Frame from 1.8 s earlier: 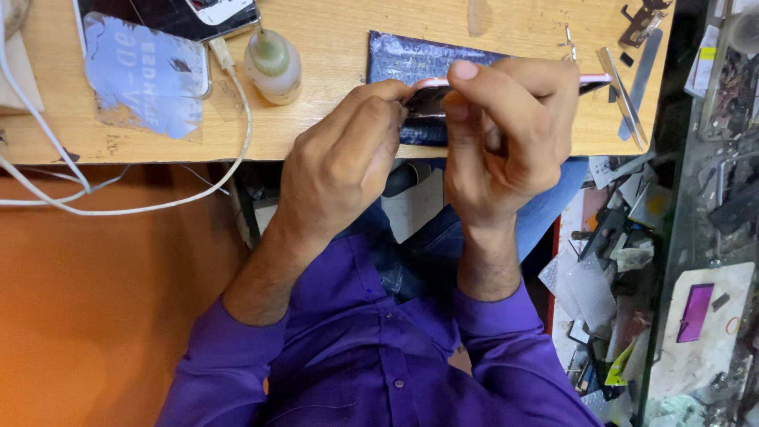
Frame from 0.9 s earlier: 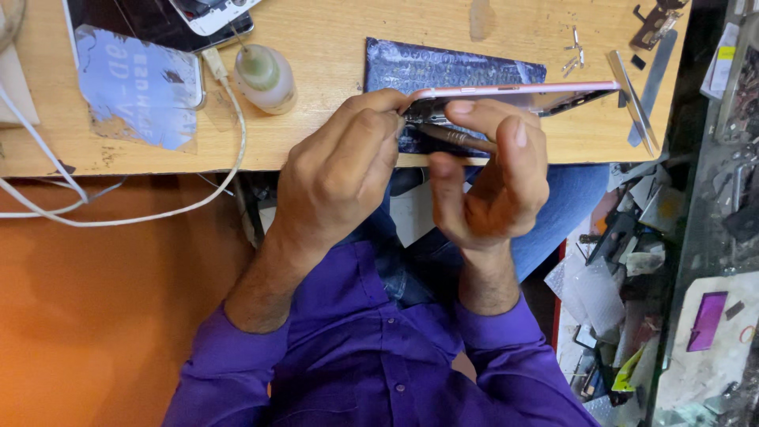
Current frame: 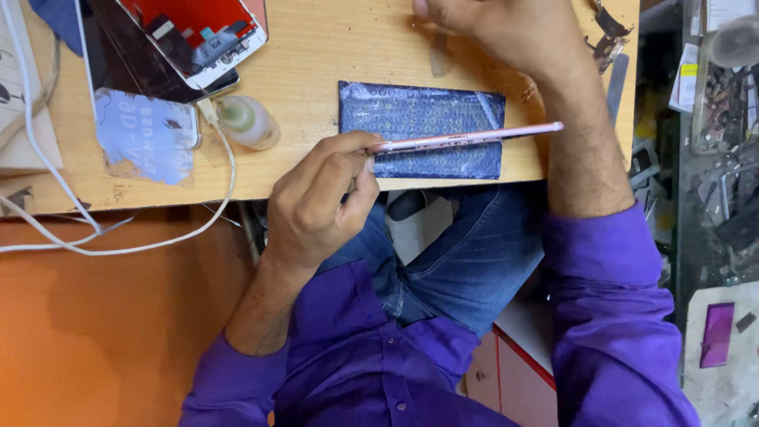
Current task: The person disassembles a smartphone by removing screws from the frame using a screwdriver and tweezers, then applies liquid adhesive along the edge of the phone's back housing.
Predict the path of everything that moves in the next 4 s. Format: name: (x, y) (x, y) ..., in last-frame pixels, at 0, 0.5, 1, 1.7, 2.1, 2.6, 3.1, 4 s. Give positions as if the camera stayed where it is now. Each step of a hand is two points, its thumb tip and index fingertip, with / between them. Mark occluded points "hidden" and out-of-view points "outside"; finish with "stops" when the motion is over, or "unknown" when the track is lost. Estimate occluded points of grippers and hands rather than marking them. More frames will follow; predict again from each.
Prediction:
rose gold phone back housing: (465, 139) (459, 141) (457, 135) (565, 110) (604, 84) (596, 85) (598, 85) (483, 95)
silver precision screwdriver: (420, 60) (426, 11) (523, 35) (700, 79) (735, 80) (722, 83) (724, 83) (564, 98)
left hand: (364, 161)/(363, 160) (358, 155)/(358, 159) (360, 149)/(350, 156) (406, 69)/(404, 60) (401, 30)/(398, 33) (401, 30)/(400, 28) (433, 49)/(402, 30) (464, 128)/(437, 80)

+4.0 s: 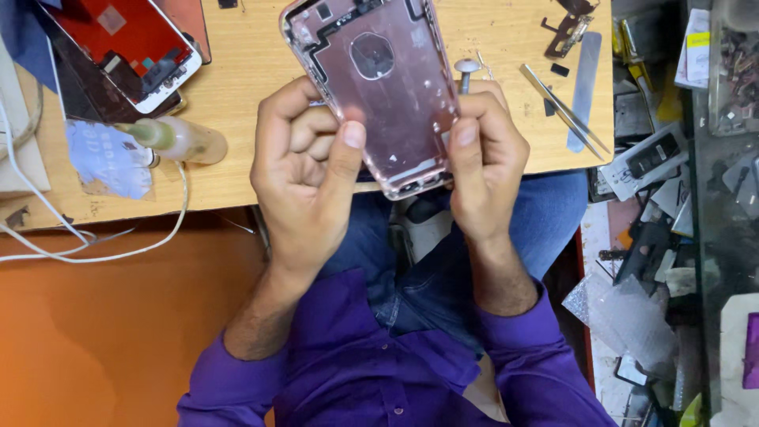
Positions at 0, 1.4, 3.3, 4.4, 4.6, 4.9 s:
rose gold phone back housing: (382, 93) (353, 145) (334, 178) (387, 170) stops
silver precision screwdriver: (465, 83) (504, 98) hidden hidden hidden hidden
needle-tip squeeze bottle with green cap: (184, 139) (184, 139) (178, 161) (551, 236) (545, 212) (529, 180)
left hand: (359, 126)/(333, 86) (340, 168)/(322, 140) (236, 144)/(176, 129) (382, 235)/(350, 150) (372, 219)/(341, 144) (372, 216)/(340, 141)
right hand: (469, 121)/(449, 122) (492, 120)/(477, 105) (272, 33)/(274, 27) (532, 252)/(573, 220) (528, 225)/(564, 201) (530, 191)/(551, 166)

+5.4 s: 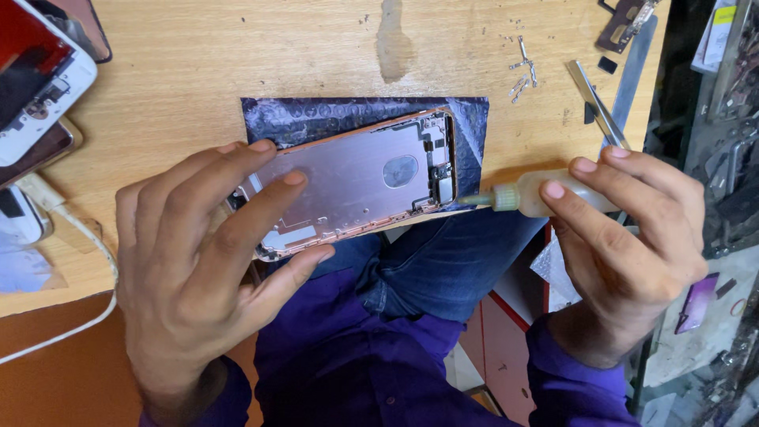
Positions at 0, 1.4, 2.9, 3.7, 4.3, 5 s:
rose gold phone back housing: (346, 183) (345, 185) (343, 190) (347, 186) (379, 167) (343, 179)
needle-tip squeeze bottle with green cap: (557, 193) (595, 192) (558, 122) (591, 173) (108, 123) (67, 134)
left hand: (327, 255)/(289, 179) (328, 261)/(295, 194) (329, 264)/(293, 199) (326, 264)/(286, 199) (279, 259)/(256, 228) (270, 273)/(248, 260)
right hand: (539, 197)/(554, 185) (577, 196)/(589, 187) (551, 149)/(558, 126) (546, 197)/(628, 156) (129, 187)/(75, 105) outside

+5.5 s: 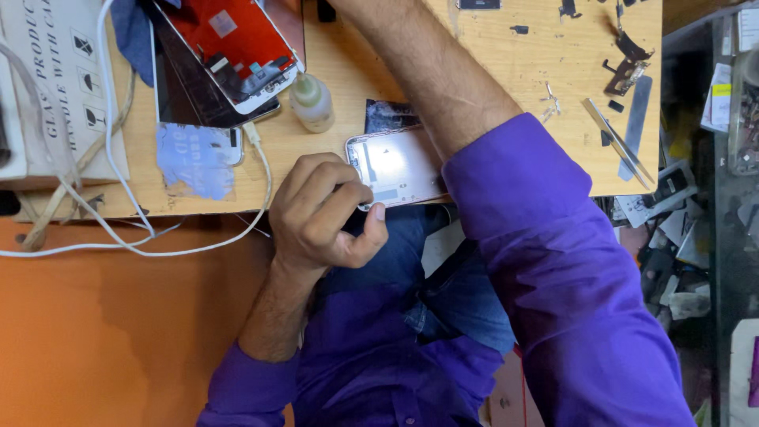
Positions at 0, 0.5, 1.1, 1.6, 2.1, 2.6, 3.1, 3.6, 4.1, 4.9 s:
silver precision screwdriver: hidden (547, 40) (549, 138) (526, 131) (525, 136) (543, 131) (543, 137) (528, 140) (530, 138) (637, 140)
dark blue bubble-wrap pad: (397, 121) (397, 121) (397, 121) (397, 121) (397, 121) (397, 121) (434, 143) (431, 156) stops
left hand: (377, 203)/(364, 196) (411, 209)/(385, 171) (403, 193)/(390, 169) (408, 194)/(389, 171) (403, 193)/(390, 170) (409, 192)/(401, 157) (406, 196)/(391, 126) (399, 211)/(390, 137) (392, 209)/(389, 131) (396, 203)/(386, 134)
right hand: (379, 27)/(385, 8) outside (516, 152)/(610, 127) (511, 139)/(554, 114) (541, 146)/(568, 124) (554, 136)/(586, 114) (531, 141)/(593, 126) (502, 155)/(569, 133) (505, 157)/(569, 124) (598, 145)/(732, 151)

